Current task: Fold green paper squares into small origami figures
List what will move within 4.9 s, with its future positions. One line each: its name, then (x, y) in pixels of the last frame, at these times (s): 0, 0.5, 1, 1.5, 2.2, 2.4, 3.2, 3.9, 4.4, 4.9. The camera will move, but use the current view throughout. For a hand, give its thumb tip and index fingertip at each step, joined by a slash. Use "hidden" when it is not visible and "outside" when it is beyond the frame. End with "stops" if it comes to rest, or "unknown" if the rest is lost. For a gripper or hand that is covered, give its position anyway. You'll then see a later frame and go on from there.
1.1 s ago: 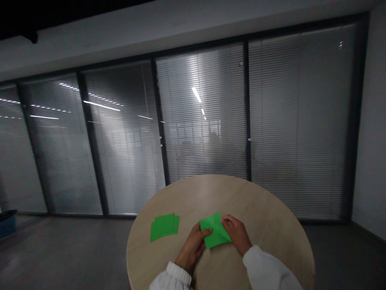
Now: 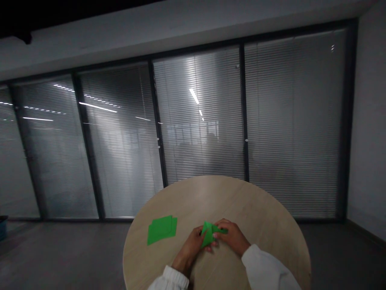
green origami paper: (209, 232) (212, 226) (213, 224) (212, 218) (211, 221) (208, 220) (214, 235) (213, 233) (207, 234) (207, 234)
left hand: (214, 228)/(218, 234) (218, 236)/(212, 231) (215, 234)/(210, 228) (202, 221)/(196, 217) (203, 219)/(204, 219) (204, 221)/(202, 219) (213, 228)/(215, 230) (209, 222)/(214, 228) (203, 219)/(204, 227) unknown
right hand: (214, 234)/(216, 236) (216, 229)/(220, 224) (217, 234)/(218, 221) (219, 228)/(222, 220) (218, 230)/(217, 221) (216, 228)/(216, 218) (218, 227)/(219, 223) (219, 222)/(217, 222) (218, 231)/(209, 228) (219, 236)/(207, 233)

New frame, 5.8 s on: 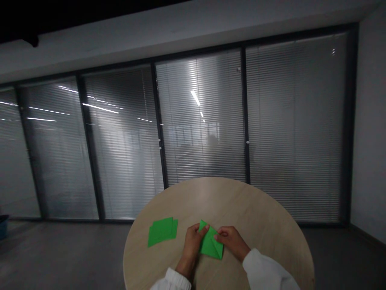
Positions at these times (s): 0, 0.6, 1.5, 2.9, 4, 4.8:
green origami paper: (211, 242) (211, 244) (213, 246) (212, 250) (213, 250) (210, 240)
left hand: (211, 226)/(207, 235) (211, 224)/(206, 235) (214, 227)/(208, 236) (206, 223)/(205, 234) (216, 233)/(209, 239) (208, 223)/(201, 232)
right hand: (214, 236)/(216, 240) (213, 240)/(216, 241) (212, 241)/(217, 242) (213, 249)/(219, 249) (214, 236)/(221, 246) (220, 226)/(220, 234)

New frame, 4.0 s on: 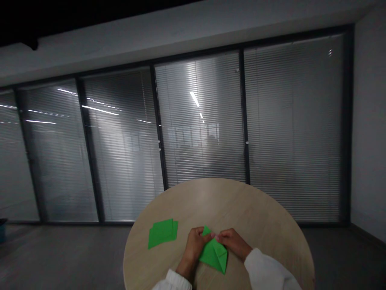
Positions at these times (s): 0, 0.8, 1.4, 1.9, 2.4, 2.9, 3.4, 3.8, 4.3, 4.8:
green origami paper: (213, 251) (210, 241) (222, 244) (221, 248) (222, 251) (223, 244) (230, 235) (220, 245) (210, 230) (213, 230)
left hand: (216, 234)/(209, 240) (208, 225)/(201, 233) (217, 234)/(214, 240) (218, 236)/(216, 245) (220, 236)/(217, 246) (217, 234)/(214, 244) (209, 227)/(210, 235) (219, 239)/(219, 249) (210, 227)/(214, 233) (215, 232)/(220, 236)
right hand: (214, 237)/(221, 248) (220, 227)/(220, 235) (220, 228)/(223, 232) (218, 229)/(221, 235) (217, 230)/(219, 238) (222, 223)/(222, 229) (229, 217)/(229, 222) (218, 228)/(215, 225) (215, 243)/(213, 238) (216, 234)/(219, 234)

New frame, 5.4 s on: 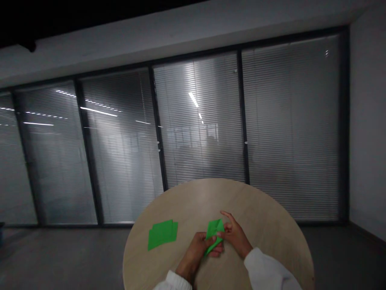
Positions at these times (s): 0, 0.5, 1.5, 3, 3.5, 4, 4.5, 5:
green origami paper: (215, 234) (215, 232) (215, 233) (223, 223) (223, 223) (223, 223) (221, 228) (218, 229)
left hand: (218, 237)/(222, 242) (217, 234)/(221, 243) (218, 234)/(220, 244) (217, 237)/(215, 242) (218, 238)/(214, 240) (218, 238)/(215, 243) (222, 241)/(221, 249) (224, 241)/(223, 250)
right hand: (216, 233)/(220, 213) (217, 231)/(219, 217) (217, 232)/(219, 221) unknown

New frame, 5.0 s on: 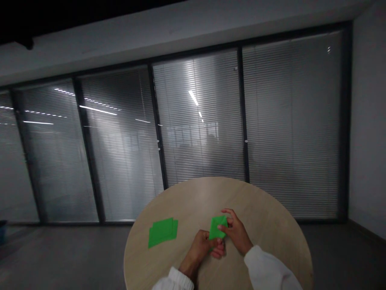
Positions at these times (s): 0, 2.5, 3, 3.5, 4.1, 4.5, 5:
green origami paper: (218, 227) (215, 221) (214, 222) (211, 221) (214, 224) (212, 222) (214, 227)
left hand: (224, 239)/(223, 247) (219, 233)/(220, 240) (218, 231)/(215, 231) (211, 227)/(204, 213) (210, 224)/(208, 214) (211, 226)/(205, 213) (209, 226)/(203, 211)

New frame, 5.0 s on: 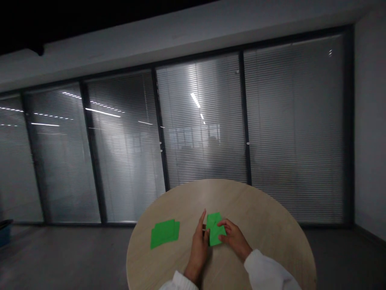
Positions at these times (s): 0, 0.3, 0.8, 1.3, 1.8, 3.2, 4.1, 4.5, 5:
green origami paper: (215, 229) (215, 230) (215, 227) (214, 224) (214, 219) (213, 228) (213, 234) stops
left hand: (211, 228)/(205, 213) (215, 233)/(207, 215) (206, 224)/(202, 213) (205, 228)/(206, 219) (206, 226)/(208, 226) (208, 229)/(205, 222) (208, 227)/(207, 225) (207, 228)/(206, 229) (203, 224)/(203, 227)
right hand: (218, 238)/(219, 227) (218, 239)/(214, 221) (222, 229)/(219, 220) (224, 228)/(219, 217) (224, 224)/(221, 222) (220, 226)/(218, 222) (218, 228)/(216, 226) (218, 229)/(217, 229) (218, 230)/(217, 230)

